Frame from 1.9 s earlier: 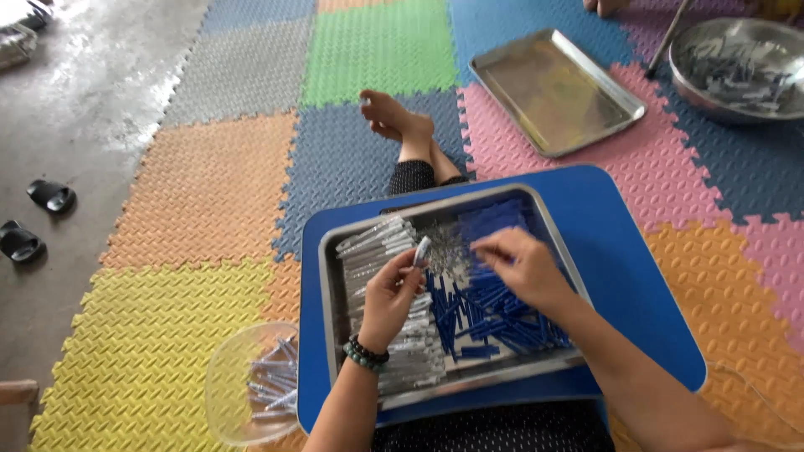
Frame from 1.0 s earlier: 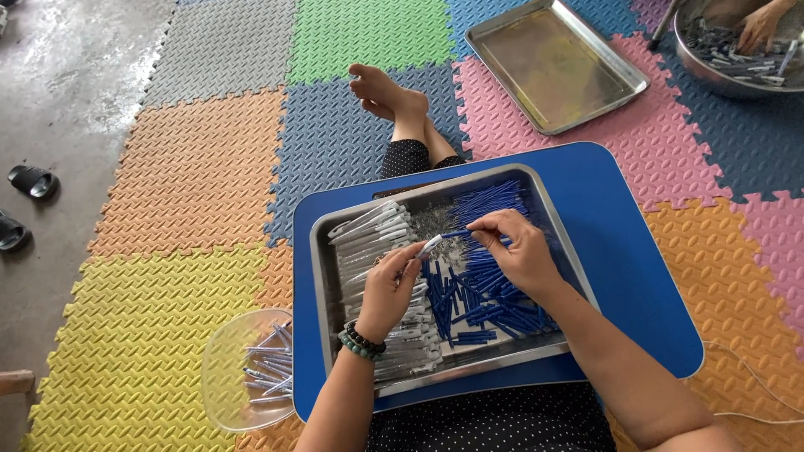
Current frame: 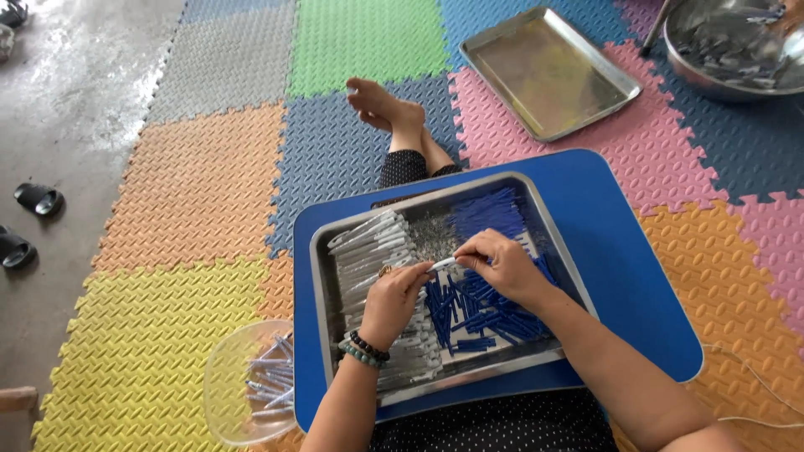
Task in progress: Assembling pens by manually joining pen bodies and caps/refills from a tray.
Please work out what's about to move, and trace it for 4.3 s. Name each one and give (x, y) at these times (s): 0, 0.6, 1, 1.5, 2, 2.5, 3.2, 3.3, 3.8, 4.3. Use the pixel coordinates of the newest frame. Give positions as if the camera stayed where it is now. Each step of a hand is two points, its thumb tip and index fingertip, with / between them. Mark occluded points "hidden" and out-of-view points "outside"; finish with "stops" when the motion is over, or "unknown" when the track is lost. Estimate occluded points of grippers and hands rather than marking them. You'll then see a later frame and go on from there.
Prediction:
white and clear pen barrel: (437, 266) (439, 262) (440, 263) (442, 263) (442, 261) (257, 298) hidden hidden hidden hidden
left hand: (425, 276)/(432, 263) (428, 273)/(429, 263) (428, 277)/(430, 268) (431, 277)/(433, 267) (430, 275)/(431, 265) (256, 323)/(257, 317) (377, 295)/(381, 284) (388, 295)/(385, 284) (422, 277)/(434, 257) (425, 279)/(440, 259)
right hand: (458, 259)/(458, 263) (464, 249)/(468, 260) (465, 252)/(469, 261) (463, 242)/(476, 274) (465, 234)/(476, 275) (456, 268)/(457, 261) (459, 279)/(466, 274) (462, 274)/(468, 270) (459, 255)/(457, 245) (461, 252)/(463, 246)

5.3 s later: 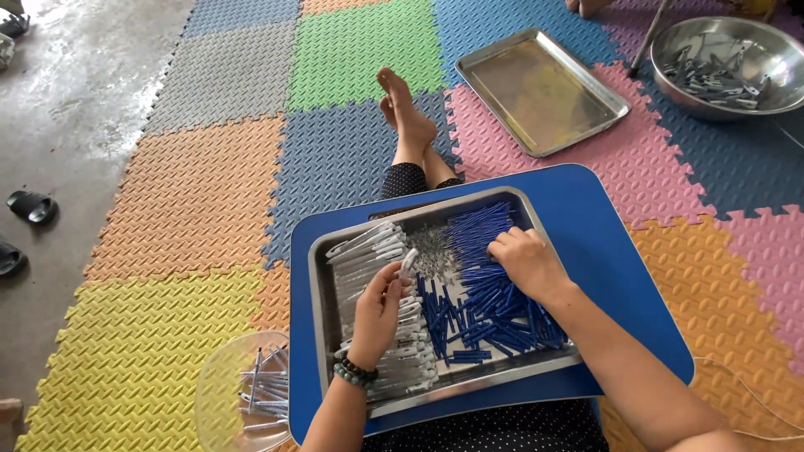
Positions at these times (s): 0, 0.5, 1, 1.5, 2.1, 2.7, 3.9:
white and clear pen barrel: (404, 267) (413, 272) (413, 275) (436, 283) (419, 272) (430, 278) (443, 278)
thin blue ink refill: hidden (483, 241) (456, 257) (466, 271) hidden hidden hidden
left hand: (397, 282)/(403, 264) (402, 285)/(411, 269) (403, 287)/(411, 270) (421, 294)/(433, 277) (410, 284)/(418, 271) (417, 290)/(427, 277) (430, 297)/(433, 282)
right hand: (488, 251)/(496, 253) (485, 245)/(478, 238) (481, 256)/(474, 251) (490, 249)/(471, 246) (516, 290)/(513, 282) (474, 271)/(466, 266) (470, 265)/(458, 258)

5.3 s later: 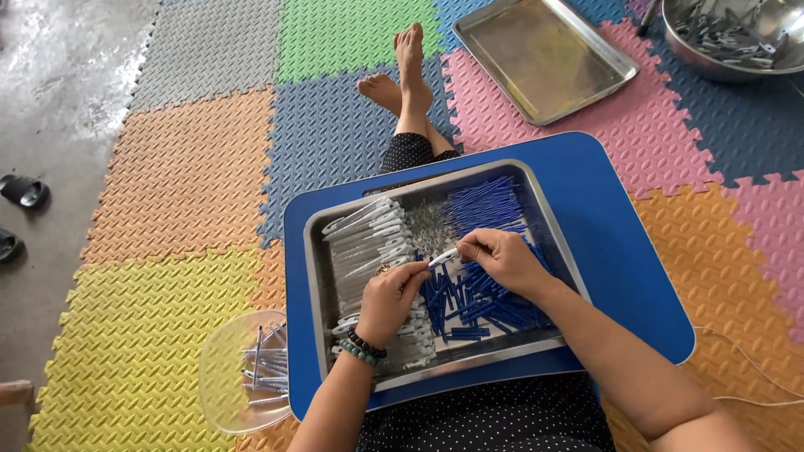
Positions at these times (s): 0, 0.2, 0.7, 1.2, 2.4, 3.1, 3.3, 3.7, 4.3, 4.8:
white and clear pen barrel: (437, 261) (394, 243) hidden hidden hidden hidden hidden hidden hidden hidden
white and clear pen barrel: hidden hidden hidden hidden (445, 255) (420, 246) (405, 239) (414, 241) (417, 250) (419, 253)
left hand: (425, 273)/(428, 265) (383, 265)/(389, 248) (247, 341)/(240, 331) (371, 281)/(369, 255) (429, 276)/(437, 258) (416, 271)/(420, 251) (402, 266)/(406, 245) (407, 266)/(412, 246) (405, 268)/(413, 253) (409, 267)/(415, 258)
right hand: (461, 244)/(461, 257) (461, 245)/(459, 247) (464, 252)/(463, 249) (461, 263)/(455, 255) (468, 242)/(467, 234) (498, 229)/(493, 219) (509, 234)/(507, 234) (509, 234)/(508, 235) (500, 243)/(504, 233) (493, 241)/(501, 239)

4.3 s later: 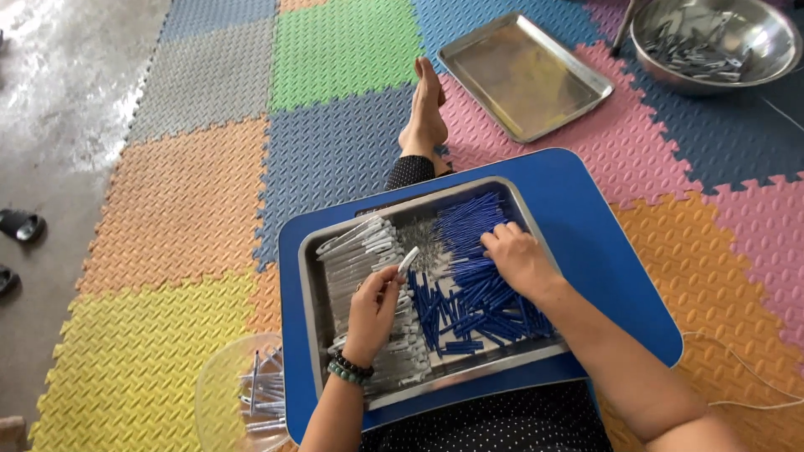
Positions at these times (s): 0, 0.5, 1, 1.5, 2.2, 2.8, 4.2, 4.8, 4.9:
white and clear pen barrel: (404, 265) (407, 267) (402, 267) (417, 275) (389, 261) (415, 272) (421, 274) stops
thin blue ink refill: hidden (472, 249) (448, 244) (442, 255) hidden hidden hidden hidden hidden
left hand: (394, 283)/(401, 268) (398, 282)/(403, 272) (396, 282)/(400, 271) (406, 288)/(411, 275) (385, 278)/(387, 266) (402, 284)/(408, 275) (410, 288)/(415, 278) stops
right hand: (488, 254)/(491, 245) (480, 253)/(488, 250) (468, 251)/(462, 248) (465, 232)/(450, 235) (427, 286)/(420, 278) (440, 264)/(434, 257) (441, 263)/(440, 263) stops

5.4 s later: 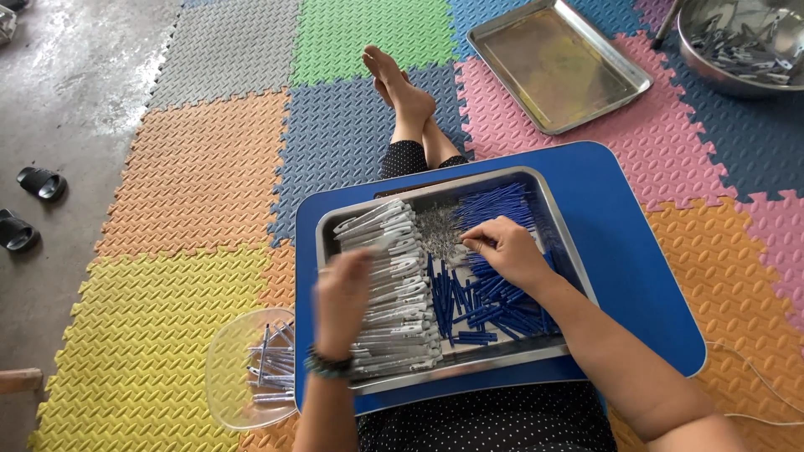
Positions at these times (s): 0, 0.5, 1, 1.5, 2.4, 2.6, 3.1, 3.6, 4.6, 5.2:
white and clear pen barrel: hidden hidden hidden hidden (438, 254) (440, 256) (413, 250) (421, 247) (429, 254) (443, 256)
left hand: (368, 265)/(372, 252) (268, 328)/(254, 316) (395, 289)/(394, 270) (399, 278)/(393, 265) (426, 262)/(437, 248) (427, 265)/(438, 250) (406, 257)/(415, 243) (411, 256)/(418, 244) (419, 262)/(428, 251) (430, 267)/(441, 250)
right hand: (465, 243)/(463, 240) (461, 266)/(462, 262) (464, 260)/(462, 257) (458, 266)/(461, 258) (461, 239)/(459, 231) (458, 245)/(456, 237) (506, 239)/(508, 237) (498, 251)/(504, 244) (493, 243)/(488, 238) (488, 238)/(468, 223)

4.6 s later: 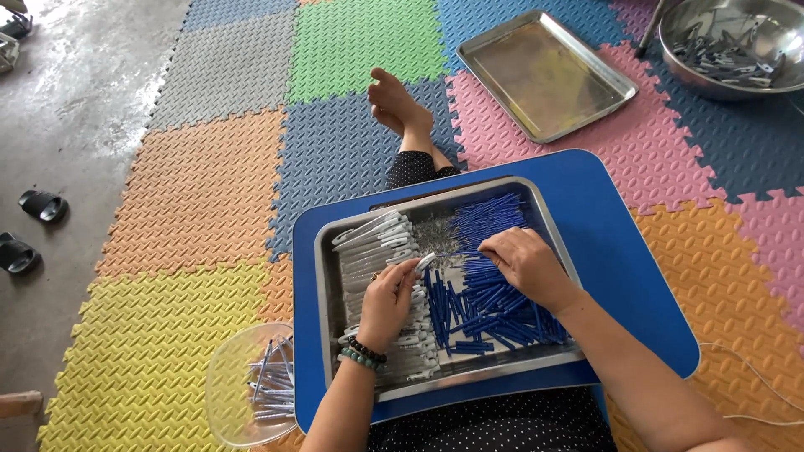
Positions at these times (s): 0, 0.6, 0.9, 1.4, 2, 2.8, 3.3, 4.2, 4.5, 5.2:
white and clear pen barrel: (421, 264) (435, 266) (394, 251) (424, 261) (433, 268) (439, 271) (437, 272) (442, 272) (442, 275) hidden
left hand: (411, 273)/(420, 261) (422, 277)/(433, 259) (391, 261)/(394, 242) (411, 271)/(422, 256) (418, 278)/(431, 263) (425, 282)/(432, 271) (423, 280)/(432, 272) (428, 281)/(434, 273) (428, 281)/(435, 271) (269, 369)/(259, 358)
right hand: (484, 251)/(479, 247) (478, 247)/(458, 232) (483, 282)/(485, 276) (465, 247)/(460, 241) (467, 246)/(463, 238) (459, 265)/(452, 264) (459, 262)/(449, 261) (457, 254)/(474, 288) (456, 256)/(478, 295) (455, 273)/(446, 267)

